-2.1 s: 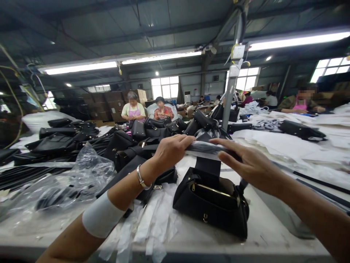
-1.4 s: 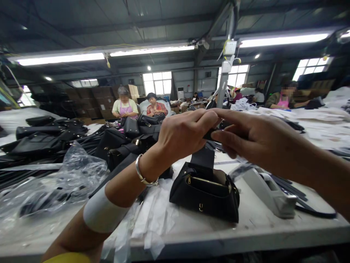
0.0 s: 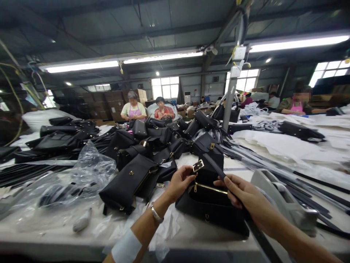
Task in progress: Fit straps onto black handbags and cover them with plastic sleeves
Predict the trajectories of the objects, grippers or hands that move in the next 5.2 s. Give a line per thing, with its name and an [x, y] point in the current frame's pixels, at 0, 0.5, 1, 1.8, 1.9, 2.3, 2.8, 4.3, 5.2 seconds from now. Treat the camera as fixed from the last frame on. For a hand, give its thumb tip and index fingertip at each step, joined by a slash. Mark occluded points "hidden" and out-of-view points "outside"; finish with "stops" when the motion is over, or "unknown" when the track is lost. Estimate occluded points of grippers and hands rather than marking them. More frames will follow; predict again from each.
black handbag: [212, 205] [212, 205] [212, 205] [207, 205] [206, 203] [201, 195] [208, 198] [204, 199] [207, 207]
black handbag strap: [235, 191] [226, 196] [227, 194] [276, 177] [276, 179] [272, 198] [283, 201] [261, 210] [242, 202]
clear plastic sleeve: [262, 241] [256, 225] [264, 203] [242, 210] stops
left hand: [197, 176]/[197, 171] [200, 178]/[198, 168] [204, 181]/[211, 176] [227, 197]/[228, 187] [228, 197]/[228, 187] [229, 199]/[228, 186] [229, 196]/[229, 188] [227, 198]/[230, 195] [222, 198]/[218, 186]
right hand: [221, 174]/[217, 183] [211, 173]/[210, 185] [213, 183]/[210, 189] [317, 154]/[288, 144] [318, 161]/[298, 152] [247, 188]/[242, 184] [245, 188]/[235, 188] [235, 196]/[232, 190] [244, 199]/[257, 216]

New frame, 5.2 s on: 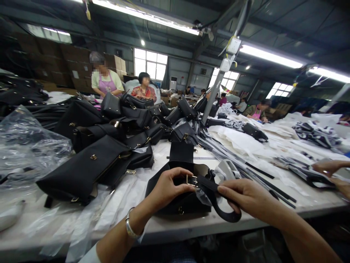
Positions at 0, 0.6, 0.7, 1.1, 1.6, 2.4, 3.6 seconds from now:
black handbag: [179, 196] [179, 201] [180, 201] [178, 199] [179, 200] [185, 202] [185, 181]
black handbag strap: [213, 191] [207, 191] [203, 183] [195, 186] [186, 182] [179, 173] [209, 178]
clear plastic sleeve: [205, 196] [205, 196] [205, 196] hidden hidden [211, 199] [206, 182]
left hand: [195, 188]/[193, 176] [199, 195]/[198, 177] [197, 191]/[195, 172] [189, 190]/[193, 169] [150, 171]/[149, 164] [185, 188]/[189, 176] [177, 186]/[179, 177]
right hand: [217, 190]/[224, 204] [199, 182]/[204, 186] [196, 186]/[196, 175] [193, 195]/[190, 184] [201, 187]/[198, 180] [193, 181]/[195, 178] unknown

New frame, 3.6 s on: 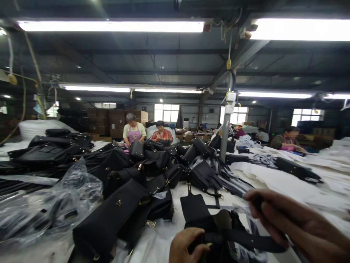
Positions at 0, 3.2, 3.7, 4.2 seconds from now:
black handbag: [213, 241] [197, 257] outside outside
black handbag strap: [243, 238] [183, 251] [243, 242] [248, 225]
clear plastic sleeve: [241, 245] hidden [246, 229] [248, 219]
left hand: [204, 250]/[205, 234] [142, 261]/[143, 255] [220, 233]/[221, 225] [236, 243]/[229, 244]

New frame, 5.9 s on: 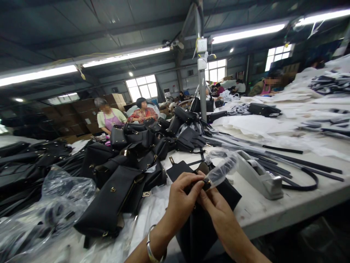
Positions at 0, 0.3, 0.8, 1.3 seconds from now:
black handbag strap: [218, 174] [215, 169] [206, 158] [197, 165]
clear plastic sleeve: [222, 167] [219, 160] [210, 148] [200, 152]
left hand: [203, 183]/[205, 177] [203, 182]/[206, 179] [201, 178]/[201, 180] [193, 184]/[193, 186]
right hand: [200, 187]/[196, 173] [199, 189]/[192, 184] [203, 189]/[193, 197] [202, 190]/[193, 189]

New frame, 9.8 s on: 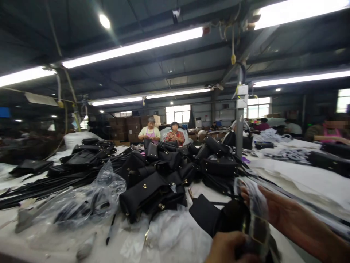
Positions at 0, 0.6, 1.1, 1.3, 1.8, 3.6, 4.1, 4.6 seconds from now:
black handbag: [235, 226] outside outside outside outside [298, 257] stops
black handbag strap: [257, 212] [257, 209] [234, 197] [246, 204] [246, 204] [231, 219] [230, 216] [229, 216]
clear plastic sleeve: [256, 205] [256, 202] [234, 193] [244, 198] [244, 198] [225, 211] [225, 208] [223, 208]
left hand: [260, 250]/[260, 251] [265, 247]/[273, 260] [240, 225]/[246, 229] [226, 234]/[222, 226] outside unknown
right hand: [252, 188]/[243, 184] [268, 188]/[255, 188] [261, 237]/[249, 226] outside/[258, 256] outside/[253, 246] outside outside outside

